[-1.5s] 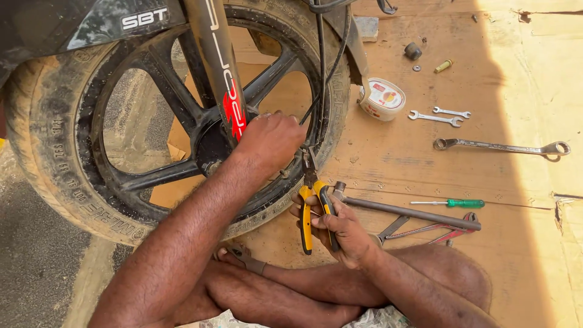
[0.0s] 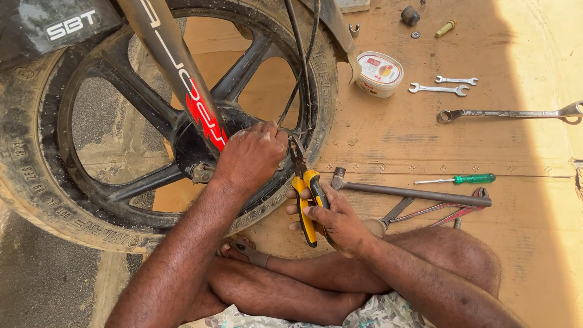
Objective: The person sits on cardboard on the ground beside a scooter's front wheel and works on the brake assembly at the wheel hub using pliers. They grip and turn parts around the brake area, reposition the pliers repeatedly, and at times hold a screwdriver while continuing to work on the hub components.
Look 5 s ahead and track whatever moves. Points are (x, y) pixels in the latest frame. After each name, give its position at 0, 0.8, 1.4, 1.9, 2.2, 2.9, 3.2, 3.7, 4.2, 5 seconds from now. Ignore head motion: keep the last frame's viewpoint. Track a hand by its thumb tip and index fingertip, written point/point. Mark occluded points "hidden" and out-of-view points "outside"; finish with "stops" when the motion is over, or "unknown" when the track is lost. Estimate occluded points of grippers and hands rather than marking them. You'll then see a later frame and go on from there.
yellow and black pliers: (306, 182) (310, 179) (314, 178) (316, 170) (314, 174) (307, 174) (315, 161) (317, 175) (316, 160) (314, 165)
left hand: (271, 146)/(270, 143) (274, 146)/(273, 144) (277, 145)/(276, 140) (276, 141)/(277, 133) (275, 136)/(276, 134) (272, 145)/(275, 139) (276, 145)/(274, 133) (273, 140)/(274, 133) (277, 144)/(278, 137) (280, 146)/(280, 141)
right hand: (309, 210)/(303, 194) (315, 206)/(312, 191) (319, 212)/(313, 188) (321, 195)/(325, 180) (317, 203)/(319, 188) (317, 208)/(311, 192) (318, 198)/(323, 179) (307, 206)/(307, 191) (307, 204)/(304, 188) (302, 213)/(299, 193)

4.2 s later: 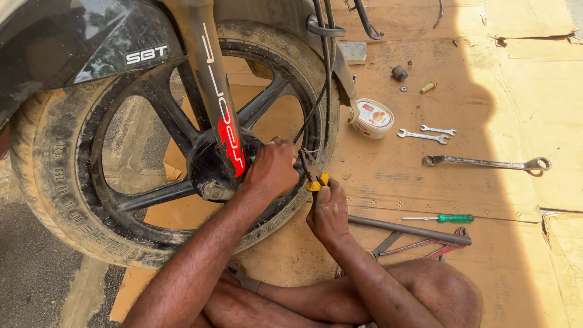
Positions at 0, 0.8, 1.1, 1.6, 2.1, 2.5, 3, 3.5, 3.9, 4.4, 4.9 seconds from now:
yellow and black pliers: (317, 182) (316, 186) (323, 200) (311, 189) (316, 186) (325, 193) (310, 186) (317, 189) (313, 193) (312, 198) (312, 198)
right hand: (308, 222)/(305, 207) (304, 230)/(302, 211) (311, 227)/(310, 208) (300, 220)/(301, 209) (309, 217)/(312, 205) (307, 216)/(309, 201) (301, 211)/(303, 199) (306, 220)/(309, 209) (297, 225)/(299, 203) (310, 229)/(307, 208) (312, 228)/(305, 206)

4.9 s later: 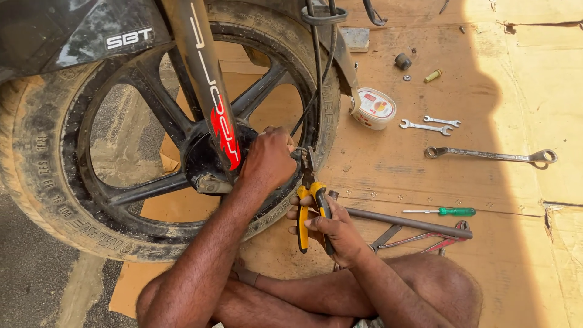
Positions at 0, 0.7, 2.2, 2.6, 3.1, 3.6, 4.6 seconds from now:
yellow and black pliers: (311, 191) (315, 186) (306, 175) (306, 174) (304, 173) (304, 180) (285, 174)
left hand: (285, 149)/(287, 148) (286, 151)/(287, 149) (285, 149)/(285, 146) (287, 147)/(285, 145) (284, 160)/(287, 147) (287, 169)/(289, 153) (295, 214)/(279, 198)
right hand: (310, 223)/(303, 199) (310, 217)/(307, 200) (306, 201)/(295, 180) (304, 201)/(294, 181) (295, 194)/(297, 186) (297, 187)/(291, 203) (278, 178)/(290, 200)

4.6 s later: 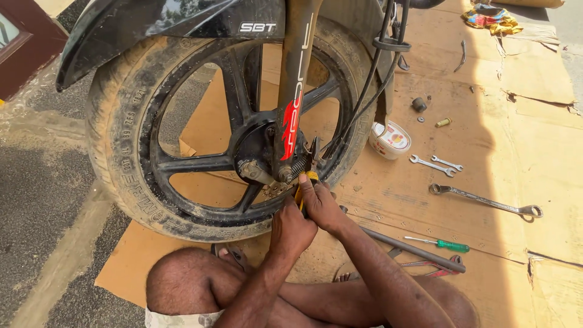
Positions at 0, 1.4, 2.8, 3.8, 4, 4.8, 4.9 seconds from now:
claw hammer: (397, 243) (453, 188) (478, 225) (422, 200) (373, 166) (408, 213) (408, 217)
left hand: (310, 214)/(295, 197) (302, 212)/(295, 208) (301, 211)/(297, 209) (299, 208)/(294, 205) (298, 209)/(295, 207) (304, 214)/(289, 188) (310, 216)/(293, 184)
right hand: (304, 177)/(304, 202) (415, 202)/(406, 196) (424, 228)/(407, 214) (385, 201)/(376, 196) (376, 181)/(373, 196) (384, 216)/(409, 214) (378, 222)/(399, 219)

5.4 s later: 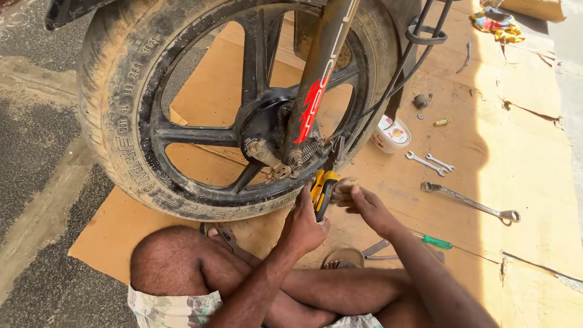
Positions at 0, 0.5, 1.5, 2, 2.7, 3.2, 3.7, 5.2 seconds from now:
yellow and black pliers: (326, 179) (329, 185) (329, 191) (331, 190) (346, 177) (340, 185) (343, 181) (330, 192)
left hand: (327, 220)/(306, 179) (330, 159)/(336, 139) (325, 149)/(322, 148) (324, 149)/(322, 146) (321, 150)/(319, 148) (323, 152)/(323, 150) (323, 158)/(327, 150) (324, 143)/(318, 141)
right hand: (355, 187)/(338, 189) (320, 194)/(324, 190) (331, 201)/(315, 194) (328, 198)/(317, 200) (336, 198)/(329, 197) (327, 198)/(337, 196) (336, 200)/(332, 200) (322, 208)/(329, 210)

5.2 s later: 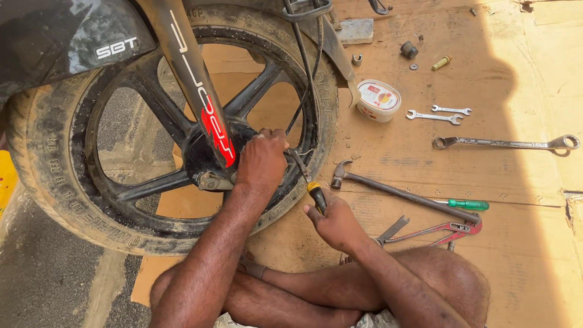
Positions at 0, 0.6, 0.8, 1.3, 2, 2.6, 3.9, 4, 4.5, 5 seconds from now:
yellow and black pliers: (312, 186) (310, 190) (309, 185) (316, 178) (308, 189) (307, 184) (309, 188) (312, 188) (310, 170) (315, 188)
left hand: (283, 143)/(276, 144) (271, 149)/(280, 141) (274, 151)/(282, 147) (277, 158)/(280, 155) (277, 144)/(283, 141) (278, 143)/(285, 138) (280, 139)/(281, 138) (278, 140)/(281, 138) (283, 154)/(284, 149) (284, 142)/(280, 141)
right hand: (308, 205)/(319, 204) (328, 198)/(310, 206) (320, 197)/(305, 201) (318, 194)/(328, 187) (300, 208)/(305, 202) (297, 199)/(300, 192) (299, 200)/(305, 205) (305, 200)/(306, 206) (299, 184)/(302, 188) (311, 205)/(320, 205)

